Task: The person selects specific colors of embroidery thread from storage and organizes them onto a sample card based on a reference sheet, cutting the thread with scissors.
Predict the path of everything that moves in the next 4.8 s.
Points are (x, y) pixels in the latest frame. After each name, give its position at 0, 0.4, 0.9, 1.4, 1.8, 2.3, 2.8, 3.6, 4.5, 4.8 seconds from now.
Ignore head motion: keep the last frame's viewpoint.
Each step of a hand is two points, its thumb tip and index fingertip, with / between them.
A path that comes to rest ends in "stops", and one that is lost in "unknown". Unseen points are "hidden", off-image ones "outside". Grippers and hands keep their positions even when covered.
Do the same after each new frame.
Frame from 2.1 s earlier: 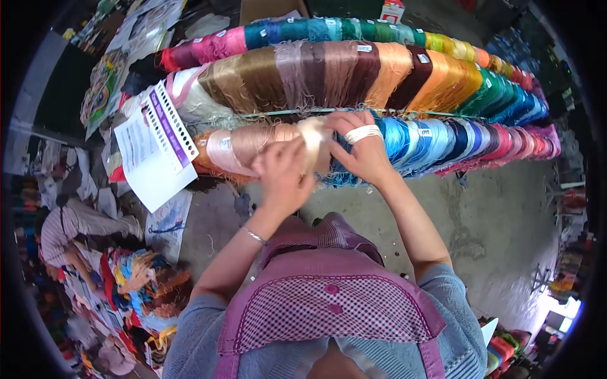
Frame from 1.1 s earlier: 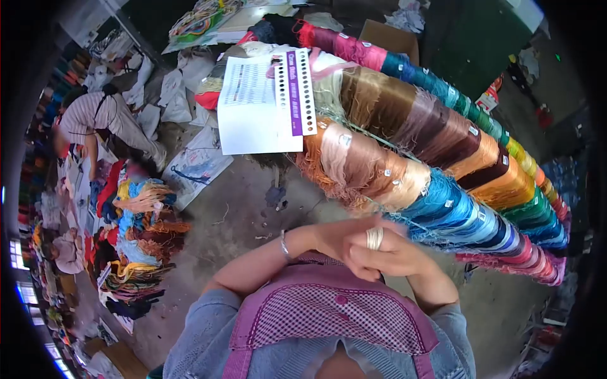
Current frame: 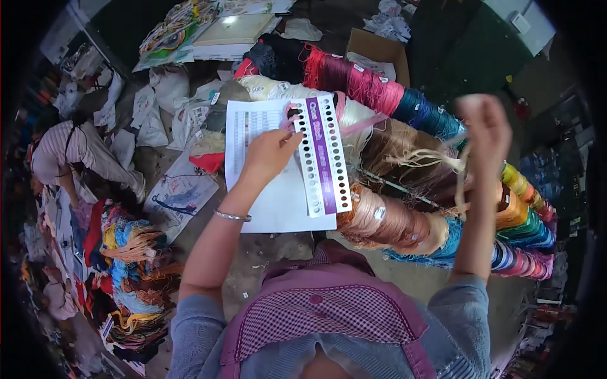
white and purple thread sample card: (322, 156) (336, 176) (339, 197) (353, 203) (364, 208) (370, 207) (366, 188) (357, 181) (347, 160) (347, 160)
cream thread bundle: (446, 161) (334, 141) (337, 169) (322, 163) (350, 181) (349, 180) (277, 170) (282, 160) (283, 125) (283, 125)
left hand: (296, 139)/(288, 147) (322, 162)/(321, 150) (322, 169)/(326, 164) (299, 164)/(311, 160) (338, 188)/(343, 180) (328, 195)/(340, 181) (246, 165)/(247, 151) (269, 163)/(268, 165) (226, 175)/(224, 193) (228, 170)/(221, 186)
right hand: (470, 103)/(468, 98) (330, 143)/(329, 146) (330, 181)/(334, 169) (344, 176)/(345, 164) (342, 179)/(370, 161) (357, 177)/(357, 171) (350, 178)/(367, 158) (364, 142)/(356, 133) (361, 207)/(367, 195) (368, 247)/(370, 243)

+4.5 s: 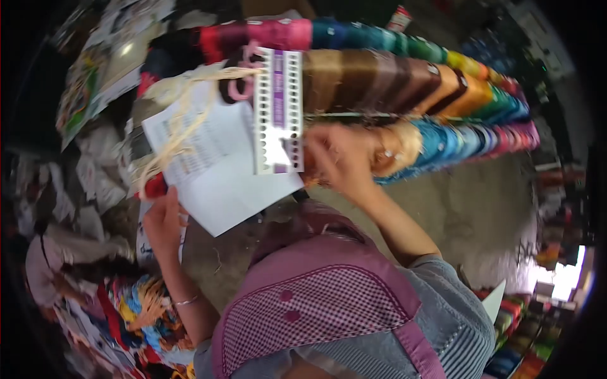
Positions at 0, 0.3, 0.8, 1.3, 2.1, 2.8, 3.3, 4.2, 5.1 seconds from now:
white and purple thread sample card: (279, 112) (279, 112) (279, 112) (279, 112) (279, 112) (279, 109) (305, 124) (302, 148) (375, 40)
cream thread bundle: (185, 118) (185, 118) (185, 118) (185, 118) (185, 118) (185, 118) (185, 118) (185, 118) (217, 103)
thin brown thread strand: hidden hidden (366, 155) (360, 152) (371, 156) (426, 121) (283, 96) (290, 130) hidden
left hand: (172, 191)/(180, 209) (171, 186)/(174, 205) (159, 190)/(169, 208) (176, 176)/(184, 194) (248, 165)/(247, 175) (252, 85)/(242, 93) (282, 118)/(279, 105) (279, 140)/(298, 136) (162, 207)/(162, 211)
right hand: (314, 150)/(314, 134) (345, 186)/(346, 181) (369, 157)/(371, 154) (363, 152)/(367, 154) (375, 159)/(374, 161) (497, 111)/(493, 110) (294, 102)/(294, 98) (295, 129)/(297, 102) (388, 34)/(371, 33)

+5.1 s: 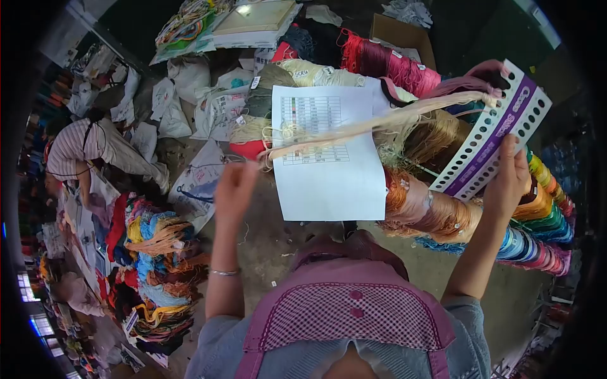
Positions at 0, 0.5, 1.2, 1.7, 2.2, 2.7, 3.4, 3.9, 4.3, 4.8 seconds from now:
white and purple thread sample card: (497, 135) (550, 192) (580, 253) (521, 223) (507, 210) stops
printed paper reference sheet: (328, 154) (330, 154) (337, 154) (428, 140) (456, 146) stops
cream thread bundle: (379, 121) (497, 167) (500, 277) (480, 233) (477, 223) stops
orange thread bundle: hidden hidden hidden hidden hidden (389, 201) (384, 206) (271, 258) (391, 256) (385, 278)
left hand: (252, 170)/(247, 173) (290, 181)/(283, 181) (288, 137)/(280, 124) (388, 78)/(383, 74) (411, 110)/(399, 106) (385, 201)/(381, 199) (381, 210)/(379, 214) (223, 335)/(222, 337) (295, 292)/(298, 279) (375, 277)/(386, 265)

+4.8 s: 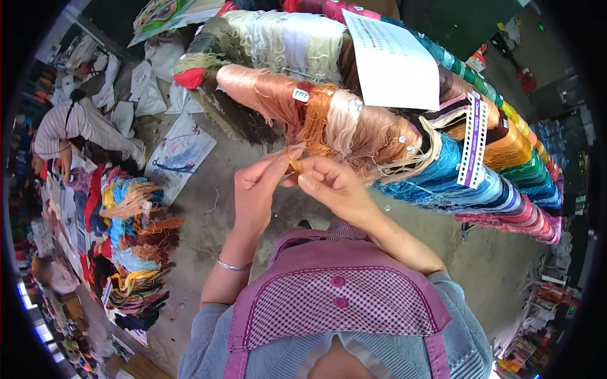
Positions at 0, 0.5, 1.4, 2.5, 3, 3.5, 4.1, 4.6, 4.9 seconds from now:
orange thread bundle: (295, 163) (334, 144) (365, 166) (475, 154) (505, 208) (516, 176) (512, 170) (491, 130) (495, 127)
left hand: (283, 162)/(297, 150) (314, 150)/(321, 143) (301, 131)/(304, 131) (350, 143)/(349, 141) (361, 148)/(360, 142) (472, 132)/(470, 128) (468, 132)/(467, 134) (472, 134)/(480, 137) (481, 139)/(484, 136)
right hand: (300, 180)/(292, 178) (337, 158)/(326, 159) (362, 173)/(349, 175) (536, 166)/(532, 173) unknown

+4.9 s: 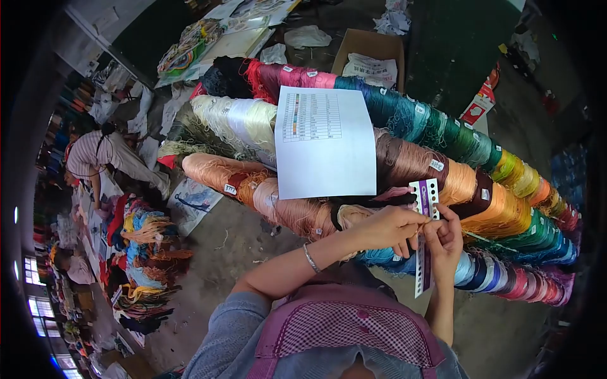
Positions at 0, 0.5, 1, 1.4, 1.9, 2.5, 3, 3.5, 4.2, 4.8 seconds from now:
white and purple thread sample card: (424, 237) (423, 243) (435, 270) (439, 237) (429, 215) stops
orange thread bundle: (424, 226) (423, 228) (434, 232) (423, 217) (296, 194) (202, 191) stops
dark gray-green thread strands: hidden hidden hidden hidden hidden hidden (169, 133) (173, 136) (302, 74) (269, 114)
left hand: (417, 232)/(430, 225) (417, 238)/(425, 233) (423, 247)/(429, 234) (410, 233)/(413, 228) (245, 189)/(254, 198) (159, 140)/(159, 132) (165, 140)/(166, 131) (167, 140)/(168, 131) (169, 138)/(171, 130) (187, 133)/(189, 132)
right hand: (429, 227)/(439, 206) (432, 226)/(439, 212) (455, 216)/(458, 205) (449, 201)/(449, 200) (448, 186)/(449, 182) (214, 146)/(214, 142) (178, 133)/(179, 129) (180, 135)/(186, 135) outside outside

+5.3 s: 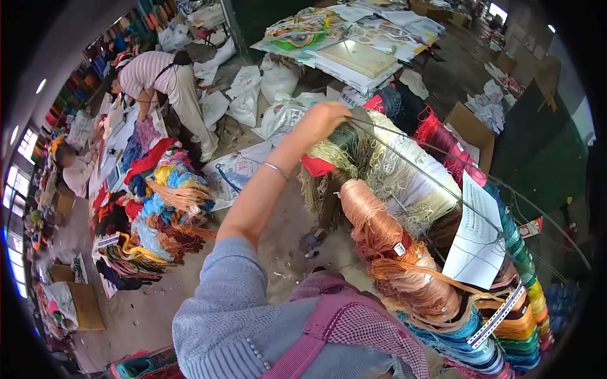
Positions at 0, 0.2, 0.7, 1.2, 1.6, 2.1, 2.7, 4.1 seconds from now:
dark gray-green thread strands: (455, 171) (489, 203) (554, 310) (478, 261) (466, 252) (463, 254) (473, 221) (382, 137)
left hand: (346, 121)/(349, 117) (319, 122)/(326, 119) (367, 137)/(379, 132) (463, 252)/(467, 267) (458, 212)/(476, 235) (455, 231)/(464, 239) (389, 197)/(400, 213) (334, 129)/(333, 128)

